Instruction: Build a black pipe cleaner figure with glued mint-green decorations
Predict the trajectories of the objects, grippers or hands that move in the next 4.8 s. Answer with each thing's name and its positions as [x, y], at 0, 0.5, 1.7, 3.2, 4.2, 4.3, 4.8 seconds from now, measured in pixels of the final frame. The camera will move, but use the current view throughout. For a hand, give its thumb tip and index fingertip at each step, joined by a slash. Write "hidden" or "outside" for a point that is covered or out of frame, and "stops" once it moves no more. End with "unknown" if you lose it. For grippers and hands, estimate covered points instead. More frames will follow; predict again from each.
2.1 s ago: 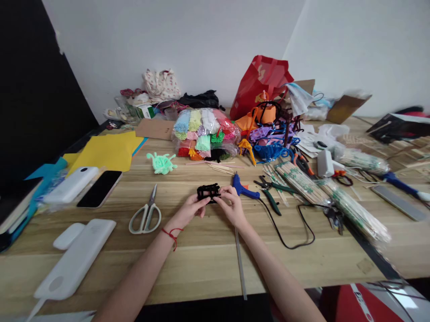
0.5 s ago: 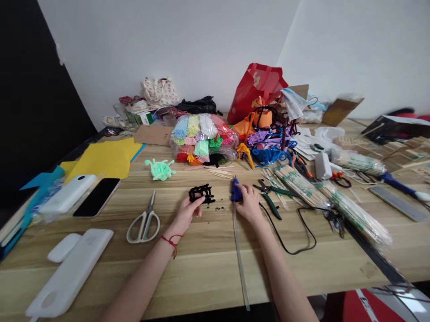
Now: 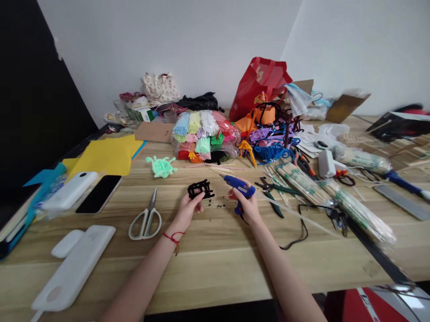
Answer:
blue hot glue gun: [241, 187] [238, 190] [233, 192] [237, 195] stops
right hand: [234, 190]/[237, 179] [232, 193]/[233, 182] [227, 195]/[229, 184] [232, 196]/[228, 189] stops

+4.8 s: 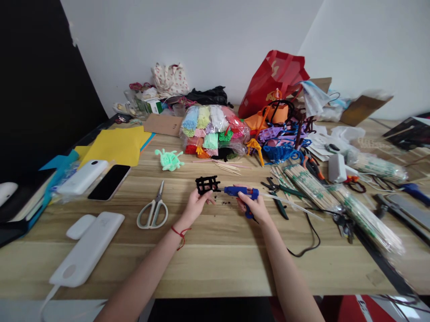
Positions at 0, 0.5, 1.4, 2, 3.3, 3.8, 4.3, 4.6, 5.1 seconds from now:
left hand: [213, 191]/[211, 191] [213, 190]/[212, 190] [213, 191]/[212, 191] [206, 186]/[204, 185] [213, 189]/[209, 188] [209, 188]/[201, 187] [220, 197]/[210, 187] [219, 198]/[210, 192] [217, 198]/[214, 198]
right hand: [238, 193]/[234, 187] [238, 194]/[234, 187] [236, 193]/[233, 188] [242, 195]/[240, 181] [236, 190]/[234, 190] [230, 197]/[231, 195] [226, 197]/[227, 195] [223, 200]/[223, 198] [224, 199]/[224, 199]

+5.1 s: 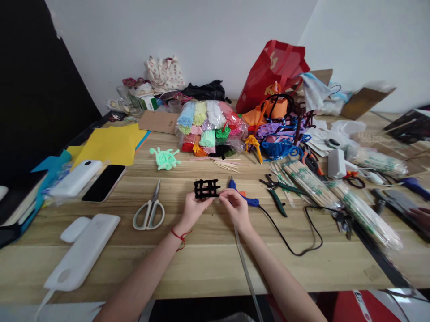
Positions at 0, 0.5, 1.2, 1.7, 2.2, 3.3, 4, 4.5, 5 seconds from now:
left hand: [214, 198]/[211, 198] [216, 199]/[214, 198] [215, 195]/[212, 196] [217, 196]/[216, 194] [203, 184]/[204, 188] [209, 189]/[213, 187] [209, 188]/[208, 189] [205, 187]/[208, 187] [208, 189]/[210, 189]
right hand: [221, 198]/[221, 198] [222, 197]/[222, 197] [223, 196]/[222, 195] [223, 196]/[223, 197] [234, 190]/[233, 182] [228, 191]/[227, 186] [269, 178]/[266, 183] [256, 181]/[257, 187] [254, 184]/[256, 191]

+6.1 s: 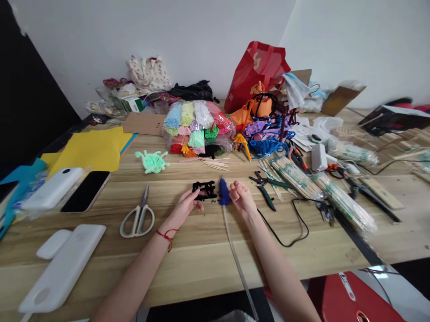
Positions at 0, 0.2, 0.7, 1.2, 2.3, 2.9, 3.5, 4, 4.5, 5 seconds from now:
black pipe cleaner figure: [204, 191] [204, 190] [202, 190] [193, 179] [191, 178] [187, 175] [190, 176] [186, 173] [189, 175] [185, 175]
left hand: [200, 192]/[200, 194] [200, 191]/[200, 194] [201, 191]/[191, 190] [202, 196]/[199, 190] [195, 194]/[197, 192] [189, 190]/[196, 192] [201, 195]/[201, 194] [197, 192]/[199, 192] [197, 195]/[201, 194] [195, 193]/[197, 192]
right hand: [237, 184]/[235, 187] [236, 184]/[234, 185] [228, 187]/[215, 186] [220, 194]/[204, 192] [207, 222]/[198, 194] [236, 192]/[211, 188] [223, 201]/[219, 205] [217, 203]/[202, 194] [209, 208]/[200, 196] [199, 231]/[198, 193]

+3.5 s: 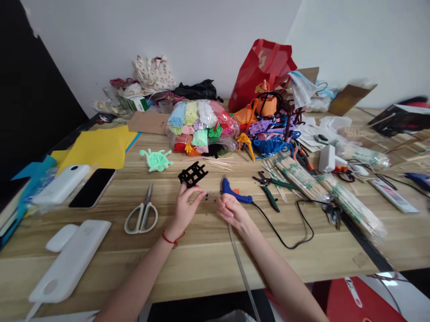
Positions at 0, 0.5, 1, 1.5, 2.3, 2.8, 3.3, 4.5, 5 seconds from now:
black pipe cleaner figure: [193, 174] [189, 171] [192, 174] [188, 173] [193, 172] [191, 172] [199, 177] [211, 190] [206, 189]
left hand: [204, 193]/[204, 193] [200, 191]/[202, 190] [200, 194]/[203, 193] [198, 192]/[200, 191] [197, 189]/[201, 188] [202, 192]/[202, 190] [201, 193]/[201, 193] [201, 192]/[205, 186] [212, 201]/[199, 189]
right hand: [226, 200]/[222, 204] [220, 201]/[205, 192] [212, 207]/[203, 194] [201, 229]/[201, 192] [218, 205]/[206, 190] [218, 205]/[207, 193] [210, 216]/[202, 196] [219, 195]/[219, 192] [216, 199]/[214, 197]

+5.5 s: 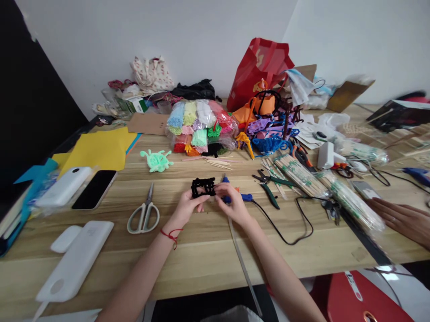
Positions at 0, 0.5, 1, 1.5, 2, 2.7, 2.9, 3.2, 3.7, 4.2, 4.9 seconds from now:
black pipe cleaner figure: [204, 188] [188, 178] [192, 180] [193, 182] [191, 182] stops
blue hot glue gun: [227, 183] [230, 183] [232, 189] [231, 192] [229, 193] [229, 193] [229, 193] [229, 193] [230, 193] [229, 193] [231, 188]
left hand: [209, 197]/[205, 195] [189, 184]/[186, 185] [200, 190]/[198, 188] [202, 193]/[200, 193] [200, 192]/[195, 202] [200, 191]/[197, 195] [200, 191]/[200, 190] [200, 191]/[201, 190] [200, 191]/[199, 193] [201, 191]/[195, 196] [196, 186]/[192, 184]
right hand: [220, 199]/[216, 190] [232, 194]/[229, 176] [233, 186]/[230, 182] [232, 188]/[227, 186] [230, 189]/[226, 189] [229, 189]/[228, 191] [229, 189]/[230, 191] [228, 189]/[229, 191] [228, 189]/[229, 191] [228, 189]/[229, 191] [226, 193]/[230, 178]

